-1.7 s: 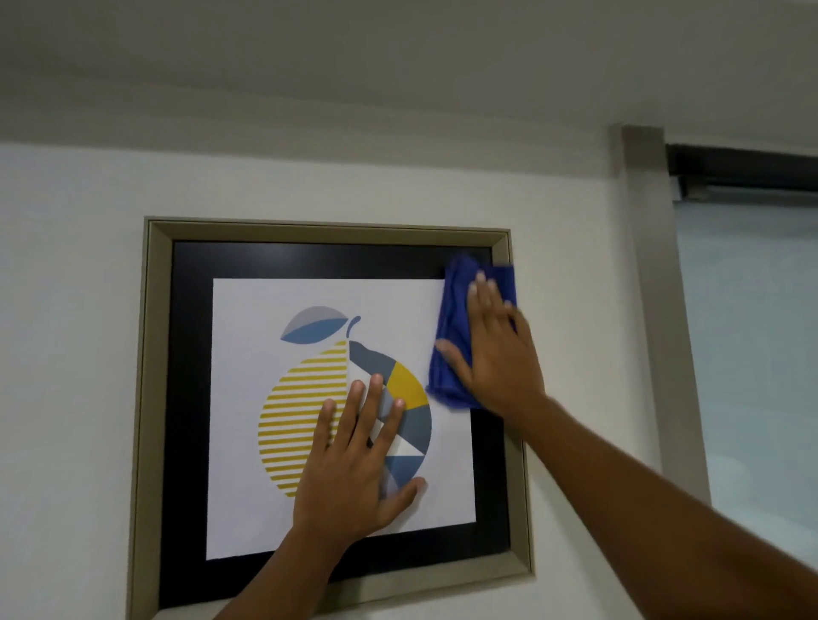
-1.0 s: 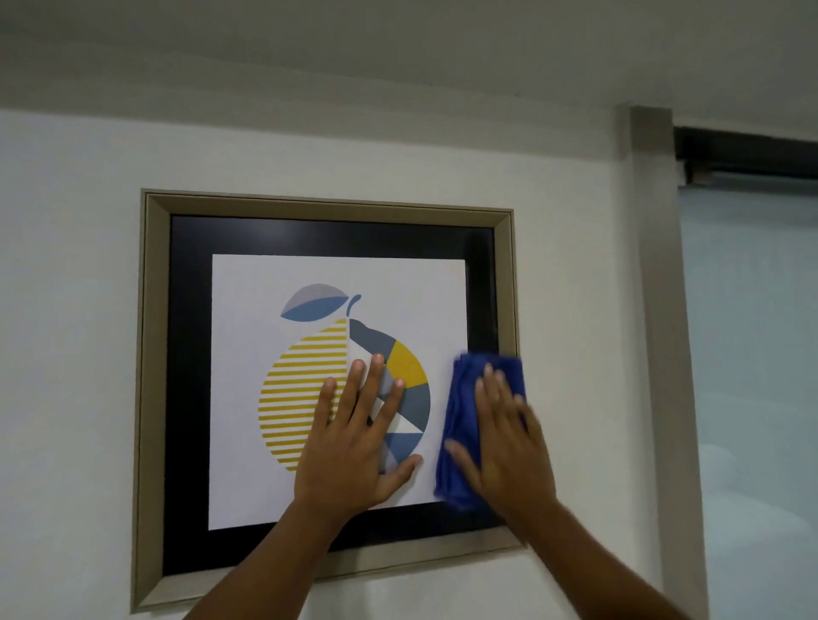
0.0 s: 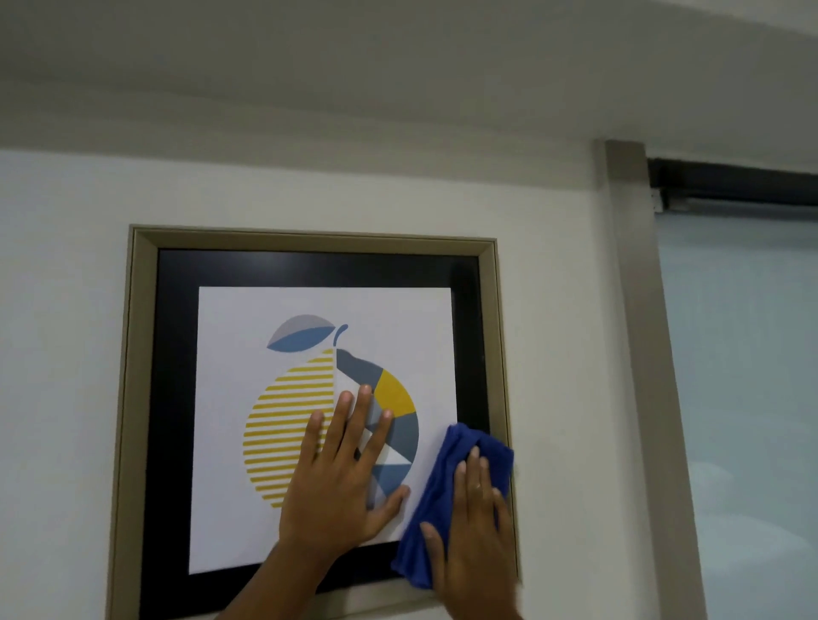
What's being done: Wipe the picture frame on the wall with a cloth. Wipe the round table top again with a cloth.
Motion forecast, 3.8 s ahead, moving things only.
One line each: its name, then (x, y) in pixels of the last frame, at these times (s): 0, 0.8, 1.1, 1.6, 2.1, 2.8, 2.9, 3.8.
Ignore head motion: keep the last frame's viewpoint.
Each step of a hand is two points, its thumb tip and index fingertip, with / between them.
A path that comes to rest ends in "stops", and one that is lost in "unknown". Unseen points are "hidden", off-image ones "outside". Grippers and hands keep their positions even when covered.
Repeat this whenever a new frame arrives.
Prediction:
blue cloth: (456, 505) (460, 330) (473, 416) (471, 424) (477, 473) outside outside hidden
left hand: (404, 481)/(381, 408) (403, 483)/(383, 412) (402, 482)/(383, 411) (401, 480)/(383, 410) (403, 482)/(386, 411) outside/(563, 603) outside unknown
right hand: (434, 508)/(470, 454) (448, 326)/(466, 289) (459, 416)/(479, 375) (452, 413)/(473, 369) (455, 473)/(479, 425) outside/(630, 603) outside unknown

